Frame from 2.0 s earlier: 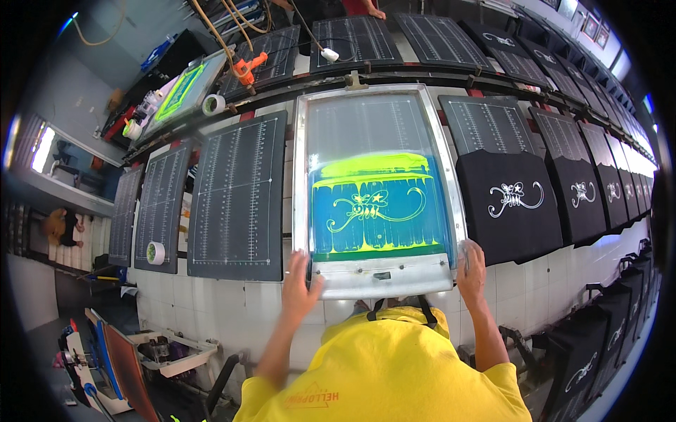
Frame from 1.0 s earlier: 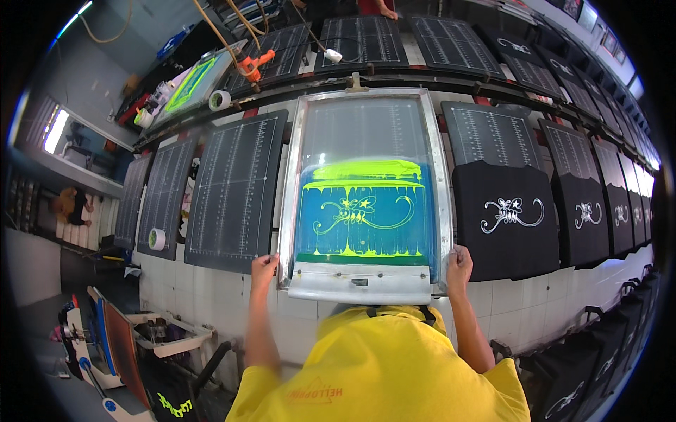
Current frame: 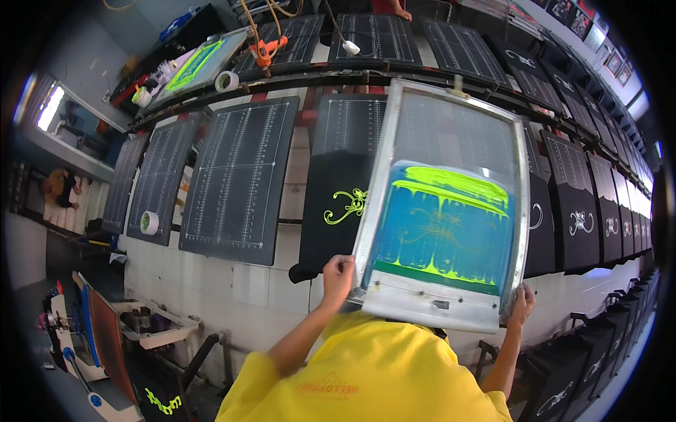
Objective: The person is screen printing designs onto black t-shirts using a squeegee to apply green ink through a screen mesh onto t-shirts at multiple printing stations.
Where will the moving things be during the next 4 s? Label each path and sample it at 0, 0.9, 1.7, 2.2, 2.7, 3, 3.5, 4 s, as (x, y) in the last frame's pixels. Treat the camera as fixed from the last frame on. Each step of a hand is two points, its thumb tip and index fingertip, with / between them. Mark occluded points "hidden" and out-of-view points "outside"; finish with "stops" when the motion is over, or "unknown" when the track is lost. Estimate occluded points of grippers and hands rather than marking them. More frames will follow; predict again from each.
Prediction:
aluminium screen printing frame with blue mesh: (448, 198) (522, 206) (512, 198) (509, 194) (509, 194) (508, 193) (518, 198) (515, 200)
metal squeegee with green blade: (433, 300) (505, 292) (505, 274) (502, 272) (500, 273) (499, 274) (510, 274) (513, 261)
left hand: (352, 258)/(353, 262) (450, 257)/(447, 260) (443, 257)/(439, 265) (436, 252)/(432, 258) (436, 253)/(432, 261) (439, 253)/(430, 262) (453, 262)/(448, 264) (502, 286)/(502, 291)
right hand: (521, 287)/(518, 282) (562, 279)/(561, 274) (555, 252)/(551, 245) (554, 250)/(550, 244) (552, 250)/(549, 244) (549, 251)/(546, 245) (541, 268)/(545, 252) (528, 271)/(532, 262)

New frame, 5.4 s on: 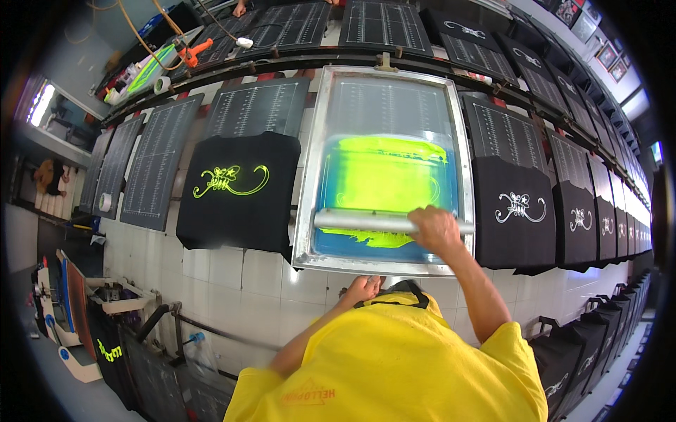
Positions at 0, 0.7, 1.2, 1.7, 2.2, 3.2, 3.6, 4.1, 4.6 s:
metal squeegee with green blade: (389, 222) (387, 256) (388, 254) (385, 258) (387, 255) (390, 253) (390, 194) (390, 192) (385, 242)
left hand: (378, 274)/(374, 292) (377, 279)/(378, 289) (297, 230)/(293, 224) (294, 229)/(292, 227) (319, 265)/(316, 247) (322, 255)/(333, 240) (327, 193)/(336, 181) (323, 189)/(331, 179) (321, 241)/(330, 229)
right hand: (415, 231)/(415, 223) (400, 282)/(405, 258) (472, 241)/(473, 230) (470, 237)/(468, 231) (442, 280)/(447, 251) (451, 263)/(450, 255) (451, 207)/(448, 198) (454, 205)/(451, 195) (449, 248)/(445, 238)

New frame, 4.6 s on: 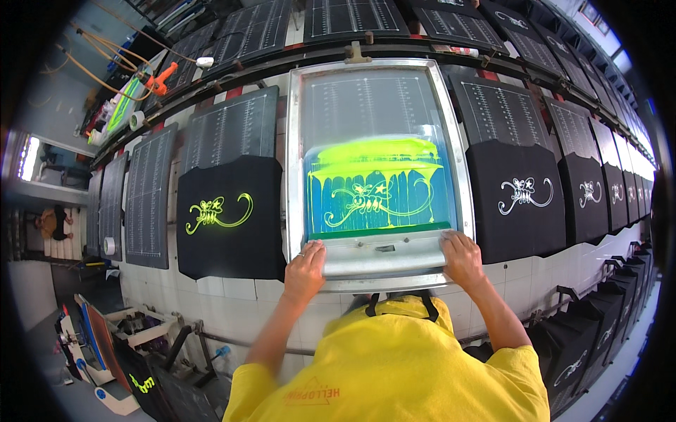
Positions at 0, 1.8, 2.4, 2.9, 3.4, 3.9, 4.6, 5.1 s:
aluminium screen printing frame with blue mesh: (375, 167) (375, 167) (374, 168) (376, 170) (377, 169) (441, 169) (517, 173) (518, 168)
metal squeegee with green blade: (382, 252) (387, 266) (379, 269) (377, 266) (381, 269) (439, 272) (512, 251) (513, 247)
left hand: (316, 262)/(322, 249) (329, 291)/(329, 261) (286, 251)/(285, 252) (286, 247)/(282, 255) (281, 249)/(284, 252) (336, 260)/(335, 259) (452, 243)/(446, 242) (450, 239)/(445, 237)
right hand: (450, 252)/(445, 242) (436, 287)/(443, 261) (471, 241)/(467, 235) (470, 236)/(466, 232) (475, 240)/(472, 235) (523, 245)/(520, 237) (565, 229)/(562, 224) (565, 224)/(562, 219)

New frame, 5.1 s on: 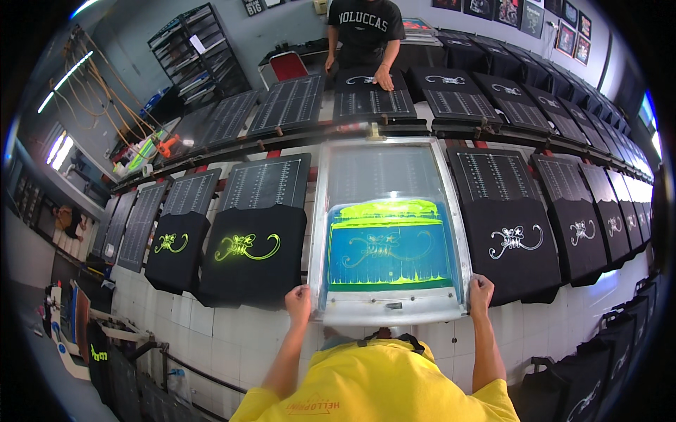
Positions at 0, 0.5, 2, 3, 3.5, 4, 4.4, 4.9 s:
metal squeegee with green blade: (392, 305) (388, 303) (390, 303) (396, 245) (389, 215) (393, 262) (394, 292) (393, 306)
left hand: (306, 286)/(307, 286) (304, 283)/(304, 284) (353, 325)/(357, 331) (396, 319)/(402, 333) (393, 320)/(391, 338) (392, 320)/(388, 338) (391, 320)/(392, 333) (390, 326)/(394, 334)
right hand: (474, 281)/(471, 276) (471, 278)/(469, 273) (419, 321)/(413, 299) (418, 252)/(415, 239) (409, 220)/(405, 210) (414, 266)/(413, 257) (413, 300)/(413, 292) (404, 327)/(407, 305)

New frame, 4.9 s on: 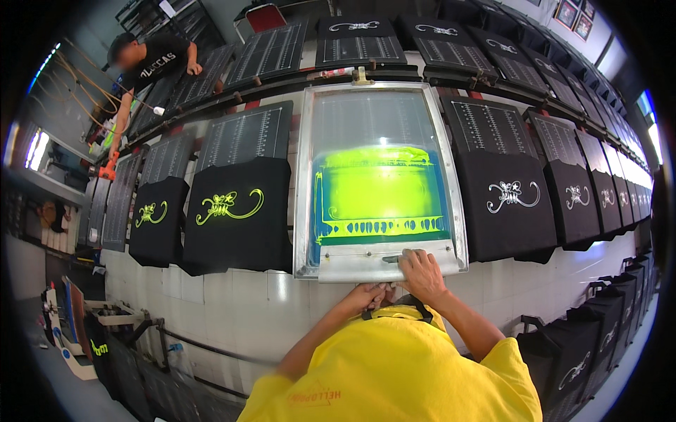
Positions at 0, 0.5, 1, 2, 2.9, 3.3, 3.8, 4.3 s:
metal squeegee with green blade: (387, 262) (387, 260) (386, 262) (386, 253) (381, 210) (379, 175) (381, 255) (380, 233)
left hand: (385, 283)/(389, 291) (290, 244)/(288, 240) (291, 249)/(290, 252) (322, 273)/(331, 251) (320, 218)/(329, 204) (318, 182)/(326, 174) (317, 261)/(324, 247) (318, 236)/(326, 225)
right hand: (400, 284)/(403, 260) (464, 239)/(466, 229) (463, 234)/(461, 230) (449, 263)/(441, 245) (444, 216)/(439, 207) (439, 179)/(436, 173) (444, 258)/(440, 244) (441, 236)/(436, 220)

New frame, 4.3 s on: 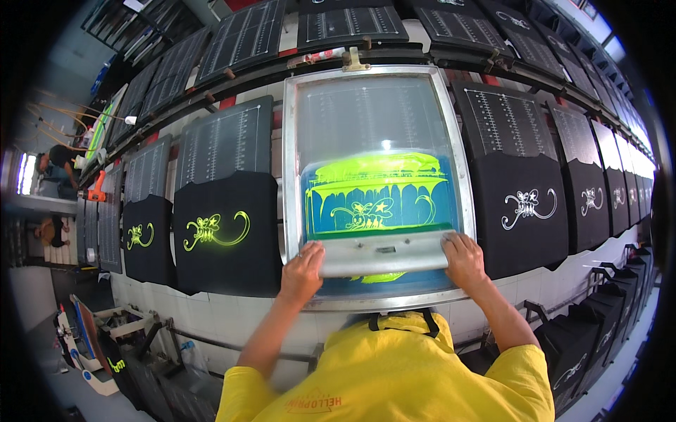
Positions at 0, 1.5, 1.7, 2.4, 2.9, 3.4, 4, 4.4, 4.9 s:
aluminium screen printing frame with blue mesh: (374, 179) (374, 179) (374, 179) (376, 178) (373, 182) (374, 181) (475, 179) (532, 244) (537, 237)
metal squeegee with green blade: (382, 253) (384, 281) (385, 283) (380, 281) (377, 283) (380, 278) (455, 288) (487, 324) (500, 312)
left hand: (314, 262)/(322, 251) (320, 300)/(326, 286) (325, 305)/(327, 288) (284, 264)/(284, 260) (282, 262)/(282, 266) (284, 259)/(286, 265) (363, 250)/(364, 246) (440, 262)/(440, 260) (463, 256)/(462, 251)
right hand: (450, 258)/(446, 242) (435, 302)/(441, 279) (433, 306)/(441, 280) (474, 256)/(471, 246) (471, 247)/(468, 246) (474, 244)/(471, 238) (541, 275)/(540, 268) (547, 342)/(546, 335) (555, 326)/(554, 321)

